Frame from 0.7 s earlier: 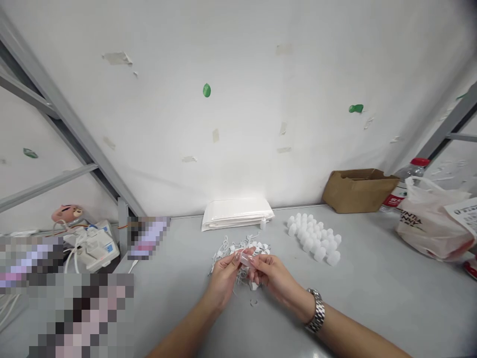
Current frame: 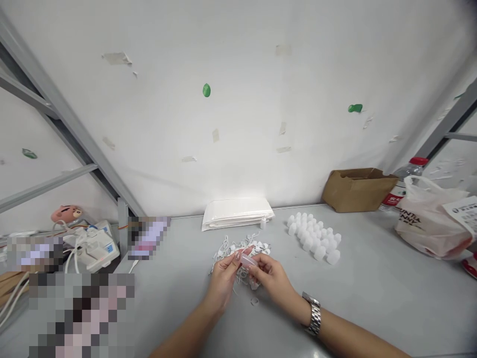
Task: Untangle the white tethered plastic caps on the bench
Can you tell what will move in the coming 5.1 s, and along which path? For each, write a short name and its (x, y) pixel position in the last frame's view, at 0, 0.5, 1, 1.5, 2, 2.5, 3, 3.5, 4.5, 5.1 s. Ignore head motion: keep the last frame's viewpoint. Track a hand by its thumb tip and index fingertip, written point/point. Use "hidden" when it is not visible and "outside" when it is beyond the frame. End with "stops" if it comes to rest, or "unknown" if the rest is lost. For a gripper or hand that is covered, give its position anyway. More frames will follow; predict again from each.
small translucent plastic bottle: (247, 261) (247, 260) (247, 261) (245, 259) (246, 261) (247, 261) (246, 260) (244, 256) (236, 252) (244, 256)
left hand: (242, 253)/(250, 251) (241, 252)/(247, 247) (244, 255)/(252, 252) (242, 254)/(243, 246) (243, 255)/(248, 249) (243, 255)/(247, 249) (243, 255)/(248, 248) (243, 258)/(244, 245) (235, 252)/(238, 242) (245, 260)/(245, 247)
right hand: (247, 263)/(249, 270) (246, 264)/(246, 263) (250, 259)/(248, 268) (252, 265)/(244, 256) (250, 267)/(244, 258) (250, 267)/(245, 260) (252, 265)/(245, 257) (257, 254)/(247, 250) (248, 248)/(240, 247) (257, 258)/(247, 250)

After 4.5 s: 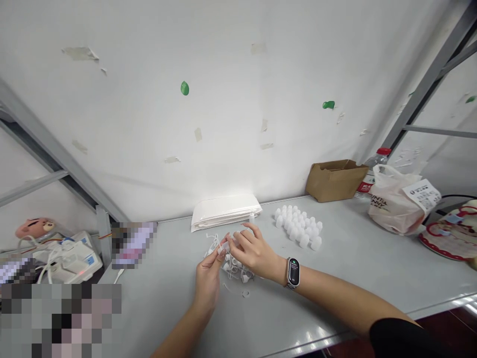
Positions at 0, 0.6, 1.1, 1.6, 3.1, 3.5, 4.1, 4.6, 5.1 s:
small translucent plastic bottle: (225, 249) (233, 251) (235, 253) (235, 255) (235, 252) (233, 252) (234, 254) (227, 252) (217, 244)
left hand: (224, 249)/(227, 239) (234, 255)/(234, 243) (229, 252)/(231, 243) (230, 247)/(239, 243) (235, 252)/(237, 242) (226, 246)/(230, 241) (227, 246)/(234, 243) (231, 249)/(234, 243) (220, 243)/(218, 234)
right hand: (237, 243)/(228, 243) (245, 251)/(235, 245) (243, 256)/(236, 251) (235, 259)/(239, 270) (241, 246)/(239, 263) (237, 255)/(237, 258) (234, 258)/(237, 261) (237, 252)/(235, 265) (253, 241)/(252, 239)

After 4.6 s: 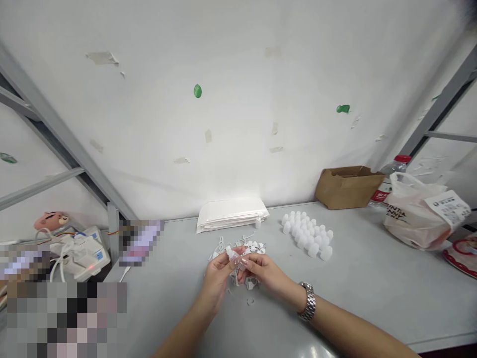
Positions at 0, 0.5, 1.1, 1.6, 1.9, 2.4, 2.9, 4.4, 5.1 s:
small translucent plastic bottle: (233, 257) (222, 248) (244, 254) (247, 262) (245, 259) (244, 260) (244, 260) (230, 249) (239, 255)
white tethered plastic cap: hidden (260, 245) (253, 247) (255, 258) (253, 253) (253, 255) (252, 255) (235, 243) (246, 253)
left hand: (237, 254)/(240, 248) (226, 247)/(224, 238) (244, 259)/(245, 252) (247, 262)/(252, 267) (245, 261)/(248, 256) (246, 262)/(248, 257) (245, 262)/(248, 259) (225, 256)/(229, 243) (228, 263)/(240, 251)
right hand: (243, 258)/(240, 271) (259, 246)/(258, 244) (254, 249)/(252, 247) (254, 258)/(253, 259) (253, 252)/(253, 255) (254, 254)/(251, 256) (255, 254)/(253, 257) (252, 252)/(250, 255) (255, 251)/(253, 253)

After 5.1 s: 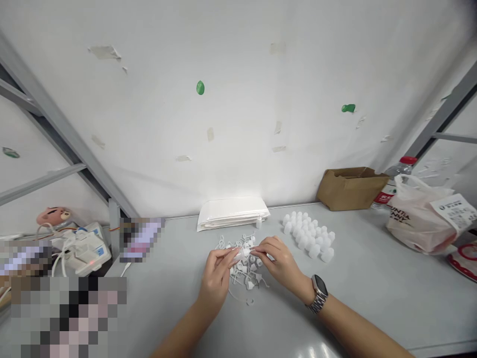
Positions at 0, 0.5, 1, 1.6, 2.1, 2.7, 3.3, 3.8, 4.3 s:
small translucent plastic bottle: (239, 255) (240, 255) (239, 255) (243, 258) (238, 254) (249, 246) (266, 224) stops
white tethered plastic cap: (246, 253) (247, 253) (246, 253) (249, 258) (248, 251) (258, 241) (268, 217) stops
left hand: (228, 262)/(240, 250) (228, 262)/(242, 252) (228, 261)/(242, 251) (232, 264)/(248, 255) (236, 257)/(241, 248) (242, 263)/(237, 239) (233, 255)/(233, 240) (235, 258)/(236, 242) (235, 258)/(236, 242)
right hand: (256, 251)/(253, 253) (255, 251)/(253, 254) (254, 251)/(253, 254) (255, 253)/(256, 263) (253, 253)/(250, 247) (265, 234)/(267, 240) (271, 213)/(271, 215) (392, 196)/(472, 191) (393, 213)/(462, 217)

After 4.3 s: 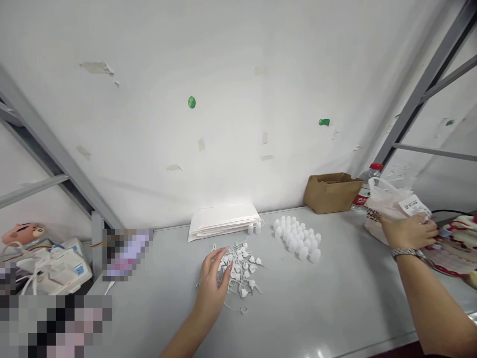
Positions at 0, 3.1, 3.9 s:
white plastic bag with receipt: (393, 212) (340, 271) (384, 212)
right hand: (368, 213)/(421, 214) (339, 267)/(357, 239) (362, 215)/(413, 212)

